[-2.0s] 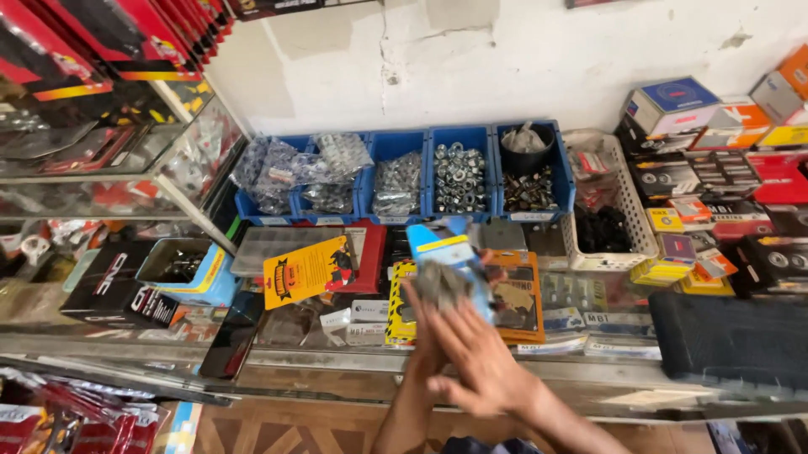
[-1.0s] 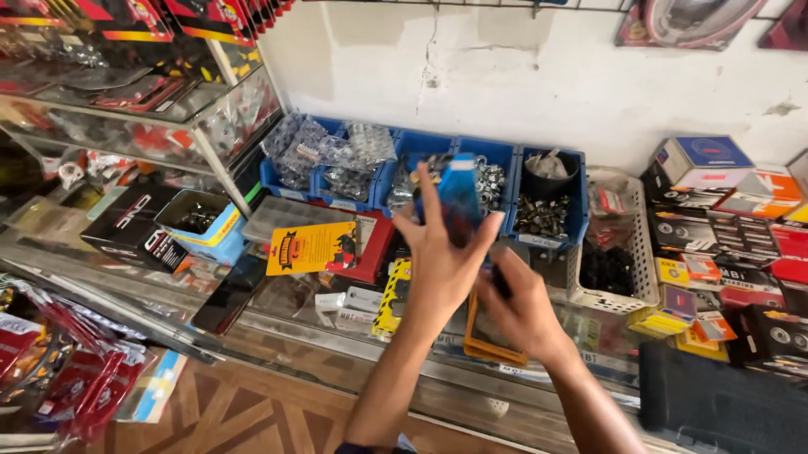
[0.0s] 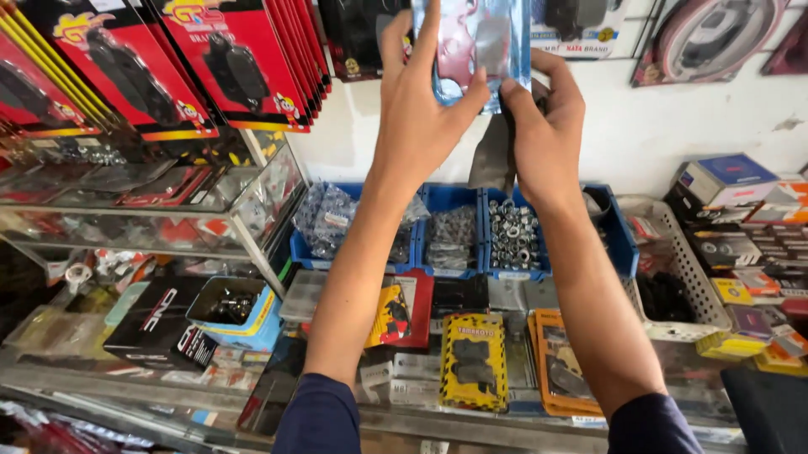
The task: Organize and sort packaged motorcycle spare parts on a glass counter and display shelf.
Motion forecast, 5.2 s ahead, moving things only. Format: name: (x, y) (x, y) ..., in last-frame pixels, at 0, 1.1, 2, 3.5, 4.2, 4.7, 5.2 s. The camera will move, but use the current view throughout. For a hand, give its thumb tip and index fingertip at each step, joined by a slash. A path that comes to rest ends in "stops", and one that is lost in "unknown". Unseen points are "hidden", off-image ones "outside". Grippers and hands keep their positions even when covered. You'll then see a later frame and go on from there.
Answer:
blue brake pad pack: (475, 44) (461, 10) hidden hidden hidden hidden hidden
grey wiping cloth: (496, 151) hidden (672, 399) (739, 441) (734, 436) (732, 435) (750, 440)
large orange Kawazono brake pad pack: (566, 363) (566, 363) (566, 363) (673, 402) (692, 397) (696, 394) (723, 392)
orange Kawazono brake pad pack: hidden hidden hidden (790, 422) (778, 402) (802, 381) (802, 381)
left hand: (483, 81)/outside (467, 66)/(478, 24) (570, 327)/(551, 318) (640, 407)/(634, 390) (628, 400)/(623, 394) (604, 397)/(599, 385) (612, 392)/(595, 382)
right hand: (510, 90)/(512, 58) (492, 46)/(479, 58) (628, 343)/(646, 350) (706, 428)/(695, 423) (705, 421)/(714, 430) (702, 420)/(715, 428) (717, 422)/(737, 437)

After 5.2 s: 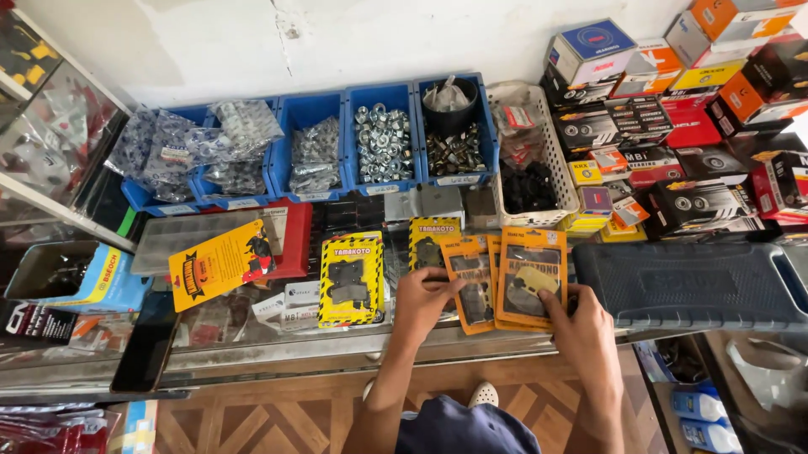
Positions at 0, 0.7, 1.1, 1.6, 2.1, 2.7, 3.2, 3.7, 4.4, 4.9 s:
grey wiping cloth: (571, 303) (654, 346) (616, 324) (572, 298) hidden hidden (687, 348) hidden hidden (469, 327)
yellow Yamakoto brake pad pack: (432, 250) (432, 250) (432, 250) (432, 250) (433, 256) (423, 265) (397, 271) (387, 276) stops
large orange Kawazono brake pad pack: (532, 277) (642, 279) (647, 282) (630, 290) stops
orange Kawazono brake pad pack: (505, 298) (505, 298) (505, 298) (540, 277) (527, 287) stops
orange Kawazono brake pad pack: (473, 285) (467, 280) (459, 279) (463, 268) (479, 274) (470, 276) stops
left hand: (462, 287)/(452, 279) (456, 287)/(446, 276) (447, 283)/(441, 282) (446, 276)/(440, 265) (441, 261)/(423, 260) (432, 260)/(412, 254) (407, 259)/(382, 247) (407, 266)/(388, 251) (406, 262)/(388, 242) (405, 268)/(390, 248)
right hand: (545, 294)/(564, 301) (670, 300)/(670, 296) (667, 301)/(686, 294) (512, 312)/(556, 276) (469, 322)/(488, 294) (484, 319)/(494, 308) (698, 319)/(705, 334) (506, 338)/(488, 324) (520, 283)/(518, 271) (504, 303)/(474, 294)

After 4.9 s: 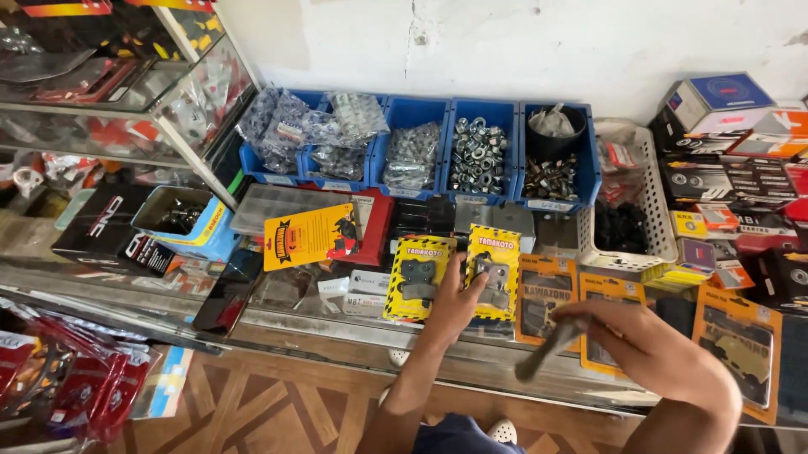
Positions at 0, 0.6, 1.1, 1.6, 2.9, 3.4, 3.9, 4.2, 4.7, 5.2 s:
grey wiping cloth: (550, 348) (585, 349) (556, 310) (509, 294) (493, 281) (525, 304) (515, 274) (506, 270) (500, 289) (549, 278)
yellow Yamakoto brake pad pack: (492, 271) (499, 276) (503, 280) (512, 280) (498, 271) (493, 269) (503, 306) (500, 305) (518, 293) (526, 280)
left hand: (486, 276)/(471, 255) (493, 286)/(486, 264) (483, 287)/(483, 264) (486, 294)/(486, 268) (439, 262)/(476, 251) (471, 275)/(467, 252) (492, 297)/(503, 275) (478, 293)/(494, 272) (453, 283)/(501, 291) (477, 277)/(508, 272)
right hand: (594, 334)/(562, 317) (605, 356)/(602, 357) (593, 319)/(577, 296) (496, 325)/(518, 270) (476, 352)/(479, 309) (521, 360)/(525, 319) (503, 328)/(513, 272) (489, 315)/(504, 262) (495, 336)/(487, 320) (539, 295)/(546, 265)

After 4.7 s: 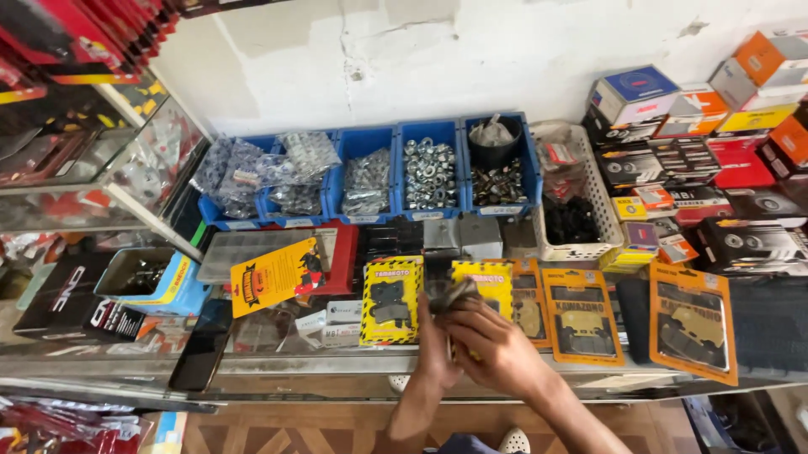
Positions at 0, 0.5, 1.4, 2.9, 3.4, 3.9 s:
grey wiping cloth: (454, 296) (498, 278) (547, 286) (416, 310) (379, 288) (388, 336)
yellow Yamakoto brake pad pack: (482, 298) (493, 283) (502, 286) (409, 310) (407, 340) (387, 310)
left hand: (421, 299)/(467, 298) (442, 289)/(472, 279) (478, 288)/(459, 268) (429, 309)/(415, 270) (386, 318)/(424, 276) (367, 295)/(399, 256)
right hand: (458, 342)/(447, 328) (492, 295)/(492, 266) (545, 298)/(542, 279) (432, 360)/(427, 308) (398, 344)/(393, 281) (385, 380)/(385, 314)

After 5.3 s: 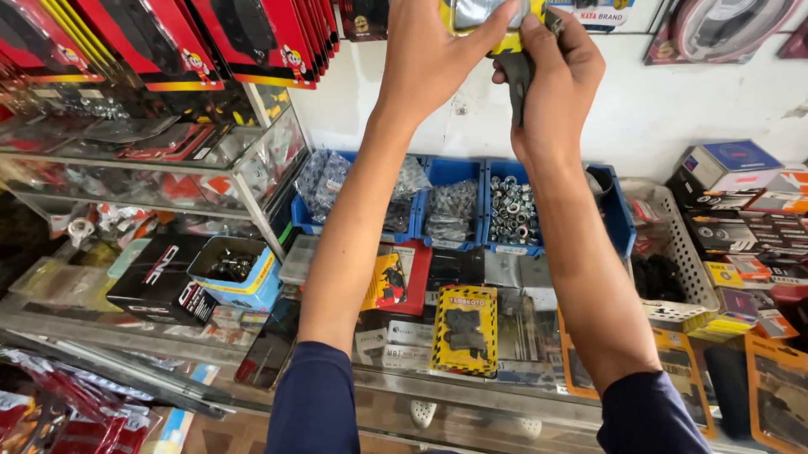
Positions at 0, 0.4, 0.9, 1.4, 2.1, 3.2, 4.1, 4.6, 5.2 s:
grey wiping cloth: (515, 82) (519, 73) hidden hidden (712, 304) hidden (617, 387) (548, 358) hidden
yellow Yamakoto brake pad pack: (490, 13) (494, 8) outside outside (468, 13) hidden hidden hidden hidden
orange Kawazono brake pad pack: (574, 359) (574, 359) (574, 359) (574, 359) (574, 359) (596, 357) (555, 349) (554, 358) (541, 340)
left hand: (513, 9)/outside (511, 3)/outside (497, 22)/outside (497, 14)/outside (535, 192)/(538, 158) (588, 369)/(570, 353) (562, 367)/(550, 335) (565, 410)/(556, 350) (493, 358)/(521, 327)
right hand: (536, 23)/(522, 15) (538, 18)/(529, 14) (512, 6)/(501, 10) (501, 19)/(487, 22) (712, 268)/(697, 260) (582, 405)/(626, 390) (631, 362)/(638, 340) (547, 381)/(553, 332) (523, 437)/(522, 362)

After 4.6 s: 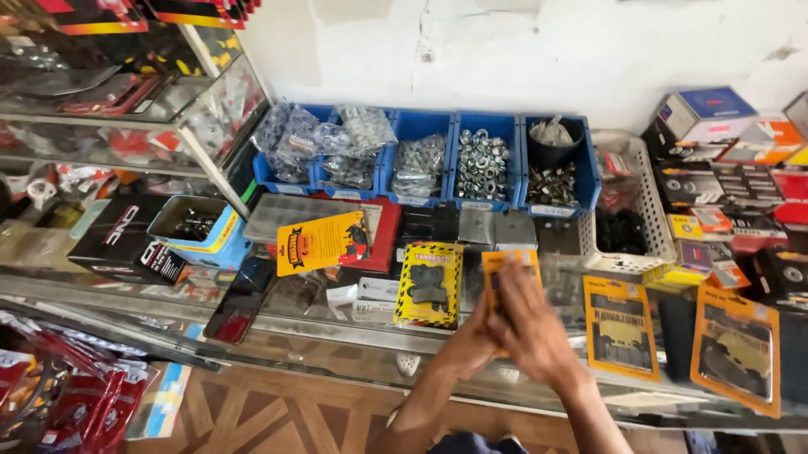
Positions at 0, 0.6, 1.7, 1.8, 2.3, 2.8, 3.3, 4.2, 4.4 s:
grey wiping cloth: (499, 293) hidden hidden (512, 285) (561, 280) hidden hidden (423, 23) (422, 23)
orange Kawazono brake pad pack: (511, 293) (502, 276) (502, 276) (509, 273) (515, 270) (498, 301) (485, 265) outside outside
left hand: (516, 340)/(512, 285) (450, 296)/(478, 265) (485, 277)/(497, 263) (495, 278)/(504, 266) (502, 278)/(496, 248) (487, 300)/(512, 290) (470, 264)/(499, 251) outside outside
right hand: (497, 315)/(505, 267) (468, 367)/(473, 298) (495, 344)/(510, 282) (494, 332)/(512, 271) (545, 295)/(550, 260) (513, 290)/(520, 230) (488, 307)/(494, 252) outside outside

